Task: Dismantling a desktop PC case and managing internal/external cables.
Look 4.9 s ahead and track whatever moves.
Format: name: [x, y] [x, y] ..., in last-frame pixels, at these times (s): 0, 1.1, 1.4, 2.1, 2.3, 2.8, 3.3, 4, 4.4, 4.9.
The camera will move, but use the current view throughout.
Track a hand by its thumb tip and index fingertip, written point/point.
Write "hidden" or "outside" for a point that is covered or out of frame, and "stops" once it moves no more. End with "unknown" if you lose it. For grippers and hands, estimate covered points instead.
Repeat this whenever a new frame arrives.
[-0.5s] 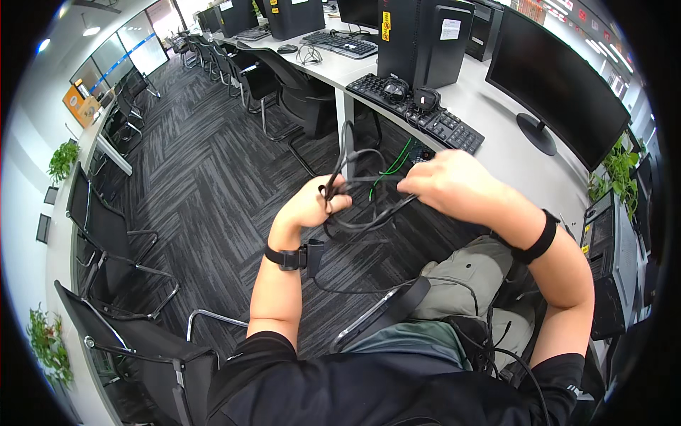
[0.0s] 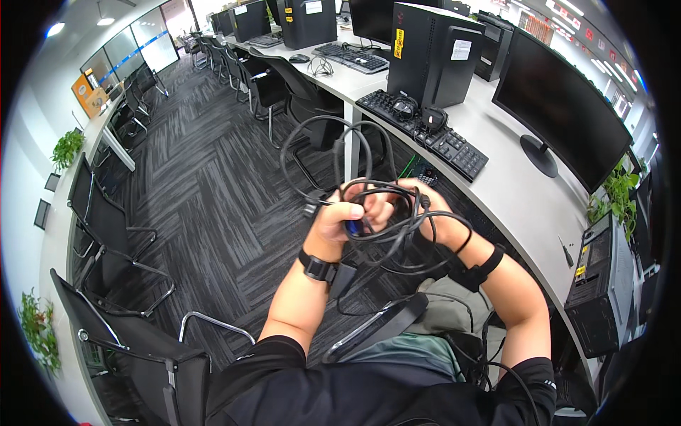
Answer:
bundle of black cables with blue connectors: [375, 204] [465, 152] [483, 117] [485, 113] [495, 122] [526, 194] [528, 222] [542, 229] [544, 233] [554, 234]
left hand: [355, 207]/[362, 207] [452, 150]/[453, 147] [480, 105]/[477, 106] [487, 101]/[481, 103] [497, 113]/[494, 114] [523, 198]/[523, 197] [531, 212]/[518, 196] [509, 189]/[477, 167] [454, 162]/[421, 164] [474, 154]/[429, 142]
right hand: [402, 193]/[394, 178] [464, 200]/[452, 200] [528, 196]/[530, 188] [492, 182]/[506, 182] [512, 179]/[519, 182] [543, 215]/[535, 183] [527, 229]/[519, 207] [548, 241]/[545, 223] [554, 245]/[549, 230] [558, 244]/[553, 237]

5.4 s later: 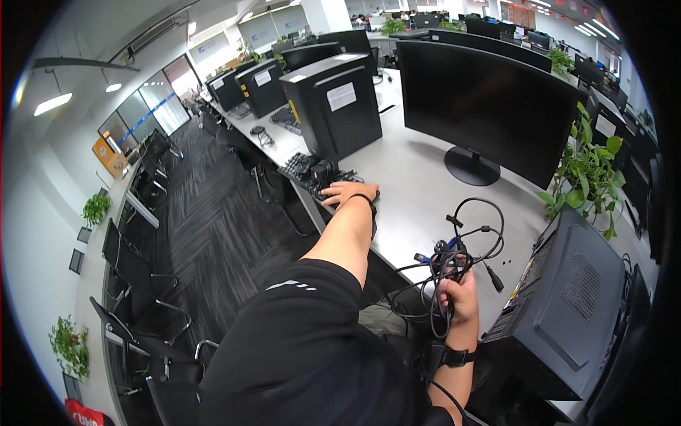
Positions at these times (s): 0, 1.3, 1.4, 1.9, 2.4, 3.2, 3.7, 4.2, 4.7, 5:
bundle of black cables with blue connectors: [451, 263] [437, 287] [432, 287] [425, 287] [414, 266] [407, 204] [388, 183] [357, 136] [358, 139] [359, 148]
black keyboard: [326, 181] [343, 213] [347, 216] [364, 212] [367, 177] [366, 157] [363, 158] [356, 157] [362, 156] [362, 156]
black mouse with wound cord: [304, 167] [333, 192] [336, 192] [361, 183] [383, 154] [384, 137] [384, 136] hidden hidden hidden
black boxy device with wrapped USB cord: [325, 173] [344, 212] [346, 211] [362, 205] [364, 168] [358, 146] [355, 141] [353, 134] [351, 126] [351, 126]
left hand: [375, 186]/[330, 186] [392, 248]/[347, 232] [397, 252]/[348, 236] [385, 266]/[357, 232] [358, 224]/[353, 191] [358, 194]/[338, 170] [354, 198]/[338, 170] [352, 196]/[324, 163] [352, 188]/[328, 167] [356, 192]/[327, 165]
right hand: [441, 283]/[453, 258] [434, 298]/[446, 267] [429, 299]/[441, 267] [418, 302]/[432, 269] [411, 289]/[428, 253] [414, 216]/[423, 201] [396, 182]/[404, 168] [369, 131]/[369, 124] [354, 136]/[380, 139] [384, 131]/[416, 122]

